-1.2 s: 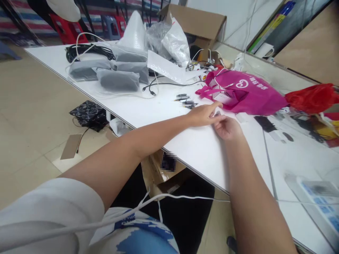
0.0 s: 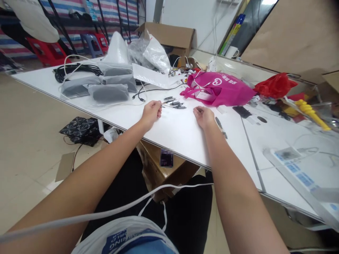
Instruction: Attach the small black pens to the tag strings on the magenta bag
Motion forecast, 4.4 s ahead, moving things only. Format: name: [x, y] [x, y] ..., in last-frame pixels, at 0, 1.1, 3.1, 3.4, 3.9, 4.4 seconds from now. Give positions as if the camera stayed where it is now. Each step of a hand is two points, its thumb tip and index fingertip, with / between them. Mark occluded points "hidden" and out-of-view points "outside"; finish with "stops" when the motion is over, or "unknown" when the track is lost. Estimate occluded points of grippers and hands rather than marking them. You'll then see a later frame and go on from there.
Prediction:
gray and black pen: [221, 128] [221, 128] [205, 248] hidden hidden hidden
clear pen with black clip: [163, 107] [174, 111] stops
left hand: [161, 103]/[162, 106] [173, 113]/[174, 110] [114, 203]/[88, 225] [115, 202]/[89, 223] unknown

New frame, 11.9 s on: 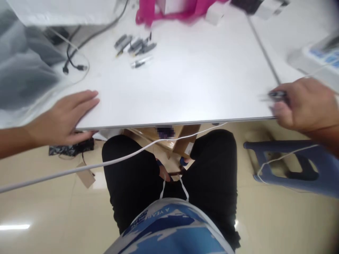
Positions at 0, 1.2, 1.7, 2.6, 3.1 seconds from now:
gray and black pen: hidden [280, 99] [285, 101] [289, 103] [288, 105]
left hand: [99, 136]/[99, 103] [232, 70]/[202, 71] [233, 75]/[206, 77] [235, 85]/[207, 83] [232, 79]/[205, 83]

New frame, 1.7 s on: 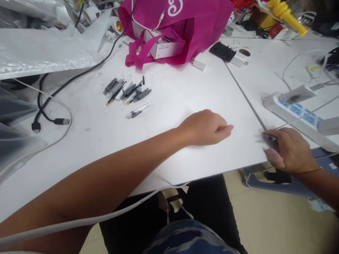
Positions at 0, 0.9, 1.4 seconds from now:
left hand: [232, 128]/[210, 131] [236, 138]/[211, 137] [234, 135]/[211, 139]

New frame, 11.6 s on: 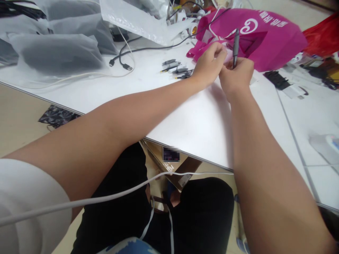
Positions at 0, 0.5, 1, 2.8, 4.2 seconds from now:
gray and black pen: hidden [238, 49] [240, 48] [244, 45] [221, 53]
left hand: [223, 49]/[223, 55] [225, 50]/[225, 57] [227, 51]/[226, 57] [219, 58]/[220, 48] [219, 24]/[225, 33]

